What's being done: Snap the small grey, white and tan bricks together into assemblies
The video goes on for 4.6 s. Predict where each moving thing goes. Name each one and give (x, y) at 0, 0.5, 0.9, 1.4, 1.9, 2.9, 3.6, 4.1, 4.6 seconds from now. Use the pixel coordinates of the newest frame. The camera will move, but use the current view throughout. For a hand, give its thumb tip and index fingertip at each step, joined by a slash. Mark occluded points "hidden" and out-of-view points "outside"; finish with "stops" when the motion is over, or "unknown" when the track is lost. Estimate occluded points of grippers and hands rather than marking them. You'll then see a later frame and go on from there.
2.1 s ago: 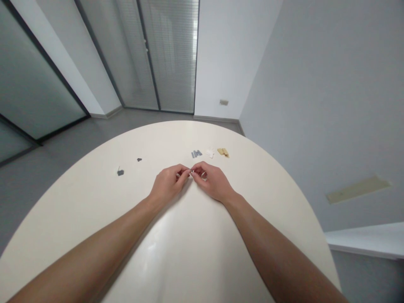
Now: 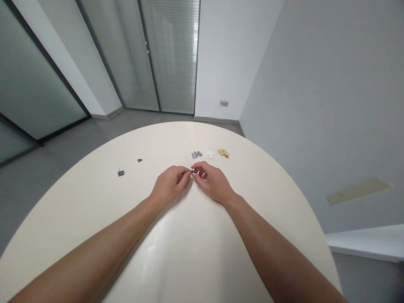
small dark grey brick assembly: (192, 171) (192, 172) (191, 175) (189, 173) (187, 171) (185, 154) stops
left hand: (189, 173)/(191, 176) (188, 174)/(189, 176) (188, 175)/(189, 177) (185, 175)/(186, 175) (183, 175)/(186, 174) (183, 174)/(185, 174) (182, 175)/(184, 173) (175, 174)/(168, 167) (159, 167)/(148, 162)
right hand: (194, 174)/(191, 170) (194, 176)/(192, 173) (194, 176)/(192, 174) (194, 177)/(189, 174) (194, 178)/(188, 174) (191, 164)/(188, 154) (200, 177)/(200, 167) stops

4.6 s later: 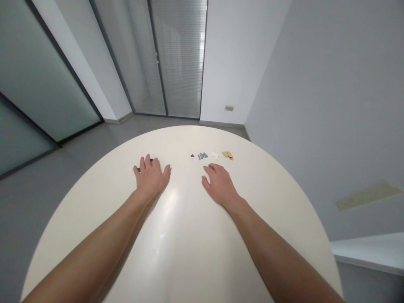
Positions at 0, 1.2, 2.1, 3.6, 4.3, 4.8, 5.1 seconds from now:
dark grey square plate: (138, 170) (196, 175) stops
left hand: (167, 167)/(157, 162) (191, 177)/(193, 166) (195, 177)/(197, 175) (196, 177)/(197, 175) (195, 176)/(195, 178) (195, 178)/(197, 176) (195, 178)/(197, 174)
right hand: (204, 177)/(204, 168) (202, 177)/(198, 173) (199, 177)/(197, 177) stops

